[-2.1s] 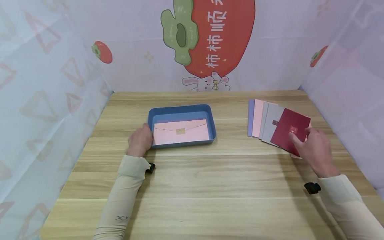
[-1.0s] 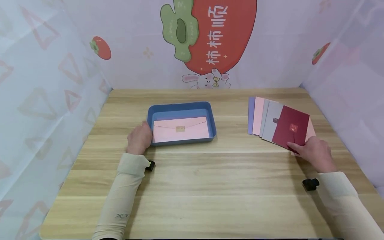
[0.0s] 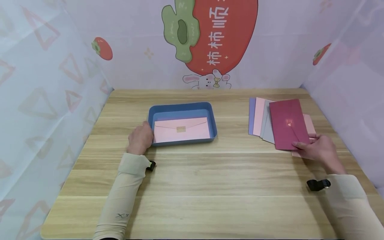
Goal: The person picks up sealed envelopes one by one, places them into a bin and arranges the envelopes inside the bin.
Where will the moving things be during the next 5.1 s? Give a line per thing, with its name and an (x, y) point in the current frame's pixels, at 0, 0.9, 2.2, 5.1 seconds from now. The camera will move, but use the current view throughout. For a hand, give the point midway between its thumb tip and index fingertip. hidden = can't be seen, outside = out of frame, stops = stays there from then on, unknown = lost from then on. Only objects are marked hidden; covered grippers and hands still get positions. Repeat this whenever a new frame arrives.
dark red envelope: (289, 125) (292, 116) (297, 113) hidden
right hand: (298, 141) (309, 122) (322, 106) unknown

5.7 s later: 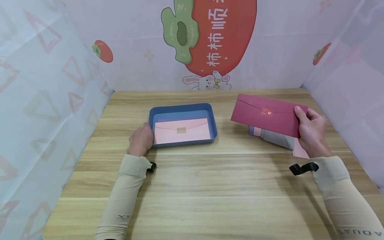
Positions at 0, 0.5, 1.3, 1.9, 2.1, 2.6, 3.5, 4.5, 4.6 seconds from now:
dark red envelope: (268, 115) (262, 115) (255, 115) (248, 113) (247, 113) (241, 113) (229, 113) (214, 116) (211, 116)
right hand: (295, 106) (289, 104) (279, 104) (272, 102) (270, 102) (263, 101) (250, 102) (232, 102) (230, 102)

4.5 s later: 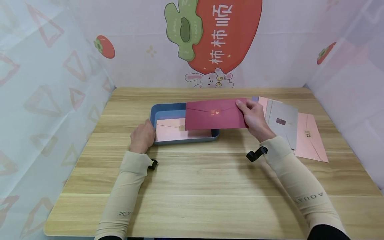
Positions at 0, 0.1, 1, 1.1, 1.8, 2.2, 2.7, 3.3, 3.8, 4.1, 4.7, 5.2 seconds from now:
dark red envelope: (216, 114) (214, 114) (201, 118) (199, 119) (191, 121) (187, 122) (184, 126) (182, 129) stops
right hand: (235, 100) (233, 100) (217, 102) (216, 102) (206, 104) (201, 106) (202, 114) (202, 111) (211, 111) (218, 111) (231, 113) (244, 116)

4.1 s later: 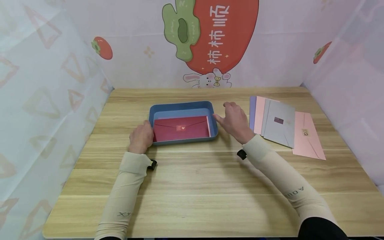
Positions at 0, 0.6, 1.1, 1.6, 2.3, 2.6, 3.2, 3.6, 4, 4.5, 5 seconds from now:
right hand: (216, 111) (230, 113) (243, 115) (254, 117) (269, 120) (277, 123) (289, 133) (291, 137) (287, 139) stops

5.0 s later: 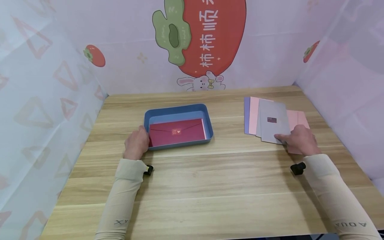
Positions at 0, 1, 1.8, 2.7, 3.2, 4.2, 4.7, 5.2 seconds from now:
gray envelope with mauve seal: (274, 122) (274, 112) (274, 113) (267, 112) (263, 111) (253, 113) (247, 113) (242, 113)
right hand: (283, 139) (287, 118) (298, 105) (292, 101) (287, 101) (276, 102) (270, 102) (265, 101)

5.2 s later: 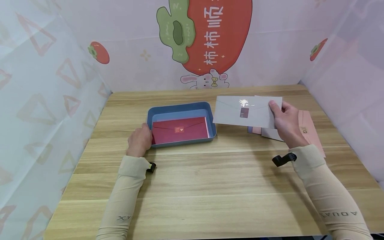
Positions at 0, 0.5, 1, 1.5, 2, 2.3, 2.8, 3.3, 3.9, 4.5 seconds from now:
gray envelope with mauve seal: (247, 112) (239, 112) (231, 112) (224, 113) (217, 113) (210, 115) (201, 117) (193, 120) (185, 123) (178, 127)
right hand: (269, 100) (261, 100) (251, 101) (244, 101) (236, 101) (228, 101) (218, 103) (208, 104) (200, 108) (195, 111)

